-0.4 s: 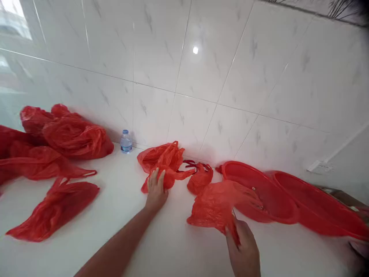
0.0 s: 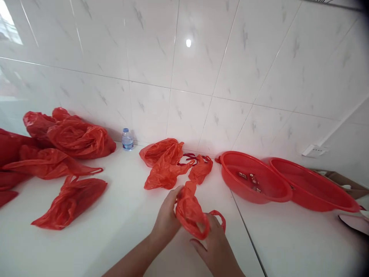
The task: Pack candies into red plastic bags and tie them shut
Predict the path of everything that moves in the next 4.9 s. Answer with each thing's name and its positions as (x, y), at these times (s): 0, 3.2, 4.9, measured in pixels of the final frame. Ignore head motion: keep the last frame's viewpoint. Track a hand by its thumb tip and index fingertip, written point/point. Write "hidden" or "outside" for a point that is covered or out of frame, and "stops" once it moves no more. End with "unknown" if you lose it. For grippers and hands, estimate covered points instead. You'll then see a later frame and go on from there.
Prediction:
red plastic bag: (191, 212) (201, 207) hidden
red plastic colander basket: (254, 178) (254, 178) (275, 207)
right hand: (199, 234)/(195, 218) (210, 203)/(213, 193) (275, 225)/(268, 220)

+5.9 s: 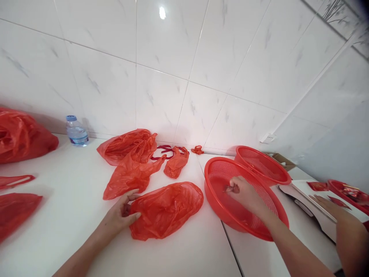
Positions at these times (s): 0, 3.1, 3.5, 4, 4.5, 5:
red plastic bag: (164, 210) (162, 209) (158, 210) (163, 209) (165, 210) (163, 194)
dark red candy packet: (230, 189) (163, 198) (163, 198) (163, 198) (163, 198) hidden
dark red candy packet: hidden (220, 176) (174, 208) (165, 230) (165, 230) hidden
left hand: (140, 210)/(139, 192) (140, 211)/(139, 191) (140, 212)/(140, 191) (142, 210)/(140, 192) (139, 217)/(129, 198) (123, 168)/(112, 145)
right hand: (230, 191)/(233, 194) (221, 182)/(219, 180) (175, 217)/(172, 199) (201, 200)/(197, 193) (192, 191)/(193, 189) (219, 177)/(216, 178)

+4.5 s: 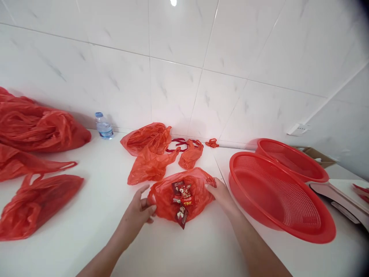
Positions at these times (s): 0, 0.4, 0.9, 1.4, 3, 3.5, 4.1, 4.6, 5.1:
red plastic bag: (180, 197) (179, 181) (176, 207) (178, 208) (176, 185) (173, 185) (173, 185) (171, 186) (172, 188)
left hand: (157, 201)/(148, 184) (142, 154)/(132, 134) (138, 199)/(132, 155) (163, 214)/(169, 188) (165, 167)/(171, 173) (170, 166)/(171, 168) (171, 167)/(173, 162) (165, 163)/(169, 166) (172, 167)/(178, 166)
right hand: (207, 182)/(208, 180) (236, 168)/(233, 170) (244, 198)/(237, 176) (195, 206)/(193, 193) (189, 163)/(186, 174) (172, 170)/(170, 173) (173, 167)/(174, 167) (171, 173)/(171, 164) (173, 172)/(172, 170)

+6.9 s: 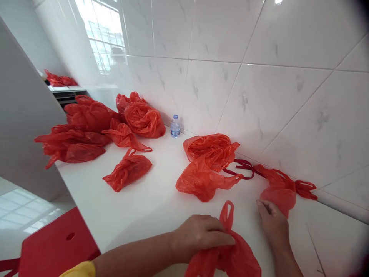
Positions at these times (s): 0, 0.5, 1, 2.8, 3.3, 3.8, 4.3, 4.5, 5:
red plastic bag: (226, 252) (137, 174) (135, 170) (130, 176) stops
red plastic bag: (278, 192) (279, 193) (283, 193) (262, 253) (235, 249) (230, 239) (241, 218) (244, 220) (263, 246)
left hand: (227, 258)/(237, 242) (138, 180)/(136, 163) (144, 187)/(142, 167) outside/(258, 234) (221, 209)/(227, 207) (216, 197)/(207, 206) (205, 185)/(212, 188) (210, 189)/(212, 192) (233, 243)/(243, 231)
right hand: (258, 202)/(258, 204) (260, 202)/(259, 202) (265, 203)/(281, 195) (270, 236)/(267, 238) (246, 236)/(243, 235) (233, 239)/(242, 232) (281, 248)/(279, 247) (290, 249)/(283, 241) (298, 252)/(293, 246)

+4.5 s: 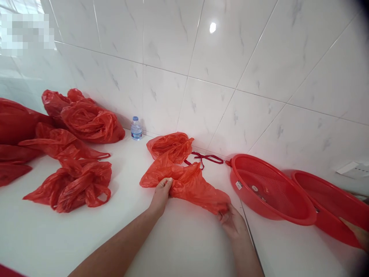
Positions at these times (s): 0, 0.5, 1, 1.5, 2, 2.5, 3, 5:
red plastic bag: (199, 192) (210, 204) (204, 202) (207, 201) (203, 203) (203, 214) (189, 190) (194, 195)
red plastic colander basket: (271, 190) (271, 190) (271, 190) (271, 190) (271, 190) (271, 190) (269, 187) (277, 224)
left hand: (173, 178)/(176, 181) (193, 212)/(199, 200) (179, 183)/(178, 190) (181, 185)/(180, 190) (180, 185)/(183, 188) (192, 204)/(195, 213) (173, 178)/(179, 180) (177, 181)/(183, 183)
right hand: (226, 201)/(223, 199) (228, 200)/(227, 198) (229, 200)/(229, 198) (207, 207)/(203, 203) (225, 201)/(230, 195) (218, 201)/(227, 189) (254, 201)/(262, 193) unknown

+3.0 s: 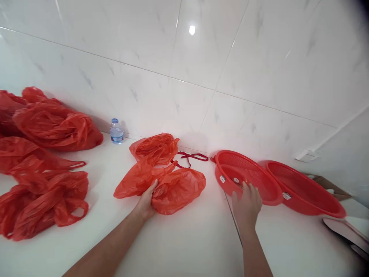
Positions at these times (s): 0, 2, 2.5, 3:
red plastic bag: (178, 190) (182, 194) (182, 193) (184, 196)
red plastic colander basket: (247, 178) (248, 209) stops
dark red candy packet: (236, 180) hidden hidden (212, 205)
left hand: (161, 181)/(167, 181) (165, 183)/(171, 184) (163, 183)/(170, 184) (166, 185)/(174, 187)

